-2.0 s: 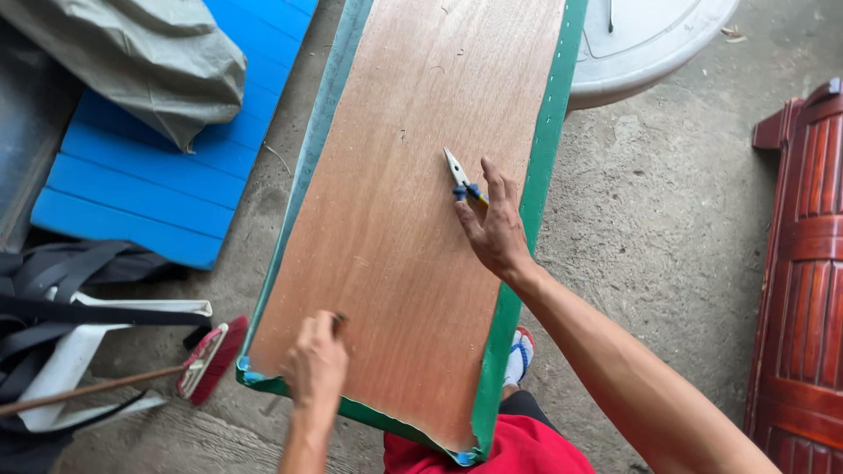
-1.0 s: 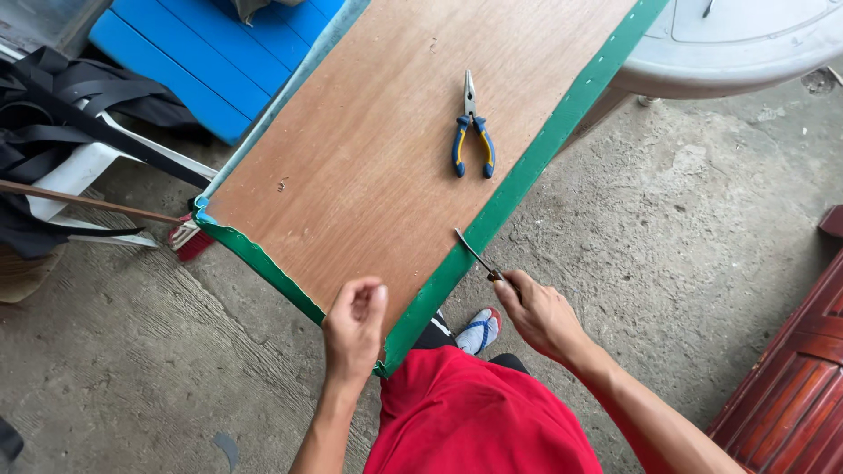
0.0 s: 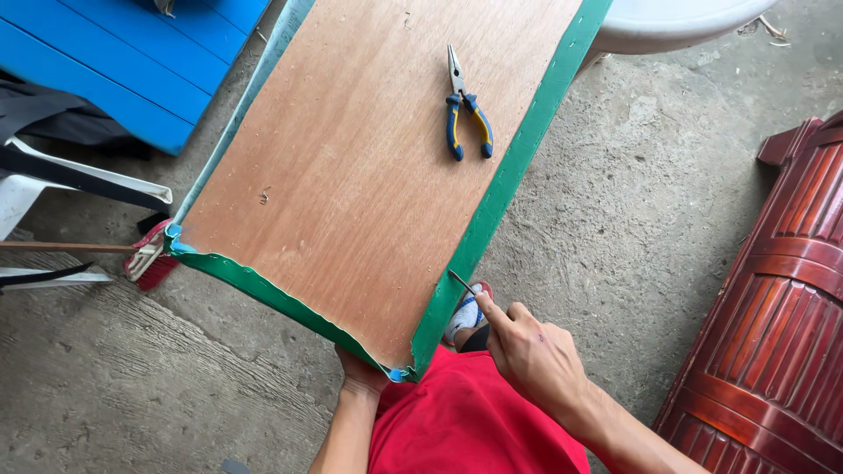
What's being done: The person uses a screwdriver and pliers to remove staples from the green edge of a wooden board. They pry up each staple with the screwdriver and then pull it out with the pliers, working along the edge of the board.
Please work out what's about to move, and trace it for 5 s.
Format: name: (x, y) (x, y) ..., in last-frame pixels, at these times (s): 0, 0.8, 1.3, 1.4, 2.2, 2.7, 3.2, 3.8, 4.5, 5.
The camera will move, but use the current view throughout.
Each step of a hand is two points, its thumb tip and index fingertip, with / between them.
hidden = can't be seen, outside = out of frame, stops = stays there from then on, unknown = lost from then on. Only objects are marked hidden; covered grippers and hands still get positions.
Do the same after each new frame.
screwdriver: (477, 298) (478, 299) (482, 299) (479, 299) (478, 297) (481, 294) (504, 259) (503, 255) (495, 255) (497, 252)
left hand: (343, 315)/(375, 294) (354, 318)/(391, 300) (355, 317)/(387, 300) (355, 316)/(387, 299) (353, 315)/(381, 298) (352, 316)/(382, 299) (342, 324)/(359, 307) (372, 313)/(366, 306) stops
right hand: (492, 333)/(481, 293) (497, 343)/(486, 301) (493, 334)/(484, 295) (492, 335)/(484, 298) (489, 330)/(480, 293) (479, 313)/(480, 288) (510, 288)/(506, 261) (518, 285)/(507, 255) (507, 291)/(497, 258) (504, 284)/(500, 249)

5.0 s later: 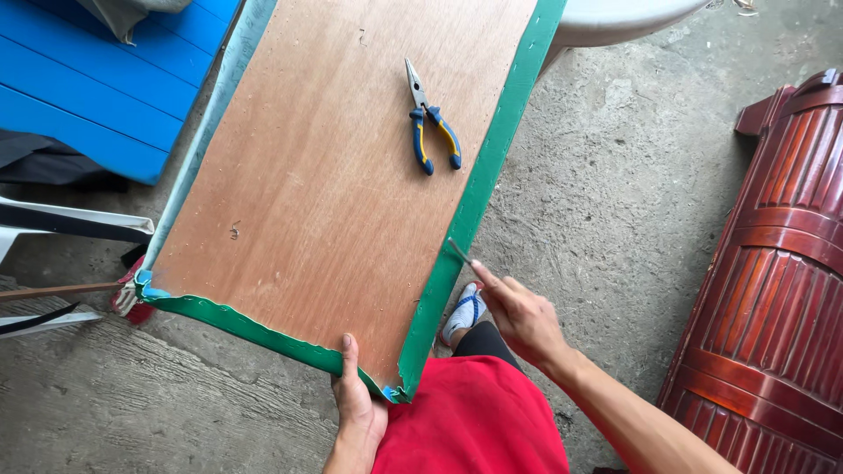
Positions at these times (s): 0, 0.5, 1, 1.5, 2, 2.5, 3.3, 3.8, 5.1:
plywood board with green edging: (349, 165) (344, 169) (342, 170) (340, 175) (351, 167) (351, 164) (341, 166) (335, 175) (352, 162)
screwdriver: (472, 263) (478, 244) (478, 243) (474, 245) (479, 246) (478, 244) (482, 223) (475, 223) (490, 209)
right hand: (481, 296)/(474, 261) (487, 271)/(479, 245) (500, 277)/(481, 243) (500, 279)/(482, 241) (496, 280)/(479, 247) (484, 277)/(479, 240) (499, 249)/(482, 224) (503, 250)/(472, 218) (499, 233)/(491, 209)

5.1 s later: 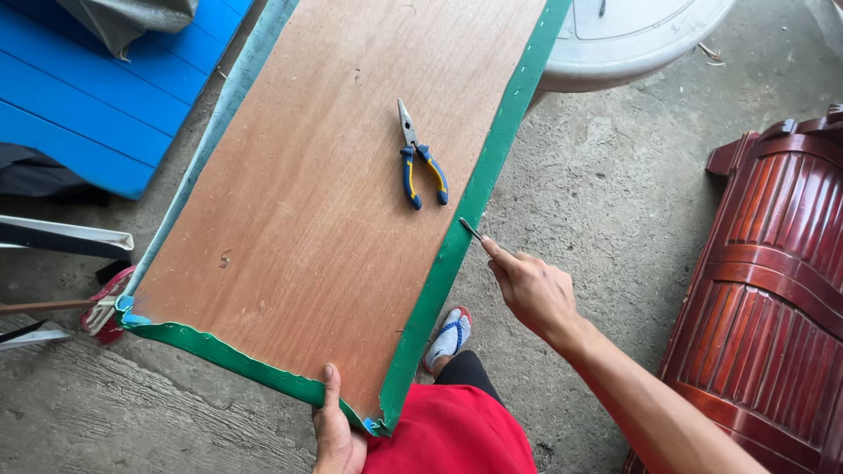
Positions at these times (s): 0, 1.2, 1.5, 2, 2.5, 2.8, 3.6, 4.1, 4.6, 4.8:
screwdriver: (483, 241) (470, 238) (465, 232) (490, 217) (474, 208) (476, 214) (470, 218) (482, 216) (484, 200) (482, 198)
left hand: (327, 369)/(329, 362) (313, 379)/(321, 370) (314, 377)/(323, 368) (314, 370)/(326, 362) (305, 375)/(312, 366) (313, 377)/(320, 368) (315, 377)/(315, 373) (316, 382)/(318, 375) (315, 373)/(317, 368) (315, 369)/(318, 367)
right hand: (492, 265)/(484, 241) (499, 268)/(470, 235) (498, 265)/(468, 230) (505, 243)/(491, 218) (488, 227)/(474, 212) (499, 231)/(478, 210) (491, 243)/(470, 218) (491, 244)/(482, 213) (494, 219)/(485, 203) (492, 215)/(485, 198)

